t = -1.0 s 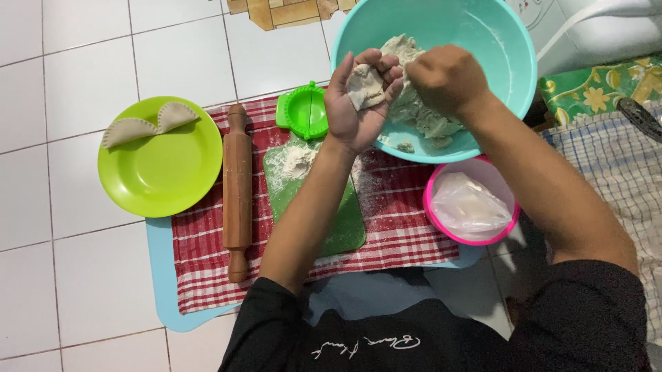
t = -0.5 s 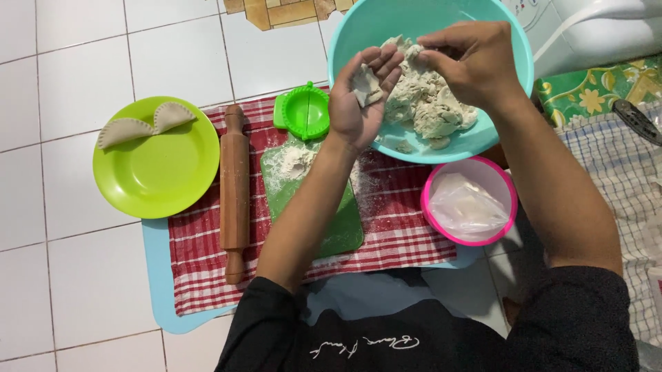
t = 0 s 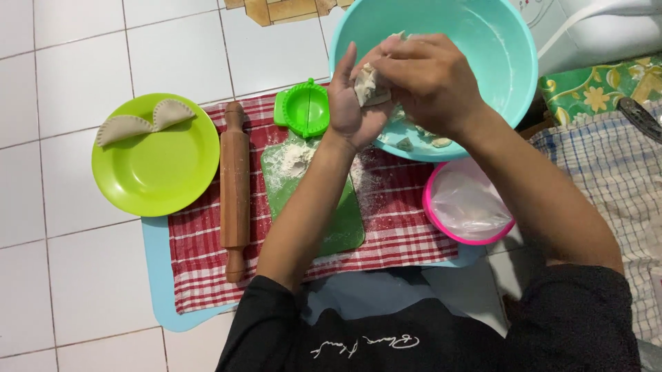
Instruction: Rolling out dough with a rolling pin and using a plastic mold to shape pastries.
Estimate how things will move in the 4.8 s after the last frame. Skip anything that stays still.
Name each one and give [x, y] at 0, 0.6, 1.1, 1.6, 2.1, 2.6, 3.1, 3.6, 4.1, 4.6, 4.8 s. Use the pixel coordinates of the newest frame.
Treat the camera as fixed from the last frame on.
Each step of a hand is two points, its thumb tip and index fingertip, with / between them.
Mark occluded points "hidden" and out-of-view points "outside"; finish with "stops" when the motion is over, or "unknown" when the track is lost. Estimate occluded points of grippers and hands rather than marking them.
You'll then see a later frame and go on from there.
small lump of dough: [369, 86] [371, 78] [364, 86] [371, 87] [378, 82] [372, 82] [384, 86] [402, 74] [412, 87] [411, 86] [398, 86]
left hand: [352, 47]/[399, 37] [386, 68]/[400, 32] [368, 63]/[367, 71] [368, 54]/[391, 47] [366, 44]/[399, 40] [352, 38]/[401, 36] [401, 86]/[405, 33] [417, 89]/[422, 59] [432, 94]/[431, 72] [416, 78]/[424, 54] [426, 88]/[415, 72]
right hand: [385, 80]/[372, 64] [423, 51]/[440, 24] [455, 91]/[450, 67] [457, 96]/[447, 87] [451, 52]/[452, 45] [381, 98]/[372, 76] [414, 98]/[404, 53] [415, 91]/[401, 58] [419, 80]/[423, 70] [459, 73]/[454, 66] [455, 101]/[445, 79]

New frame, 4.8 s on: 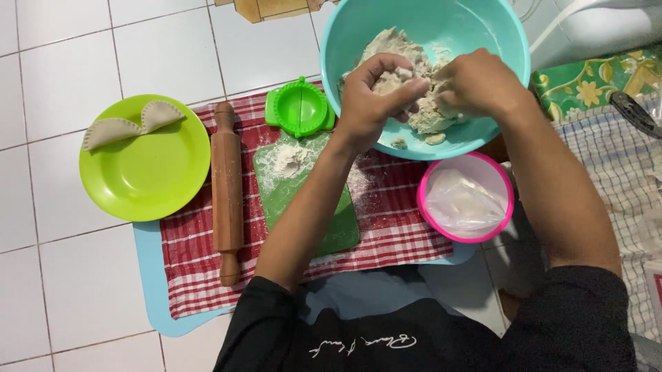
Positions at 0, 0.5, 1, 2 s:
small lump of dough: [393, 87] [377, 93] [330, 197] [312, 186]
left hand: [421, 89]/[410, 73] [392, 92]/[401, 66] [354, 210]/[345, 150] [313, 167]/[310, 169]
right hand: [450, 100]/[440, 78] [422, 100]/[418, 59] [317, 213]/[326, 179] [306, 210]/[305, 203]

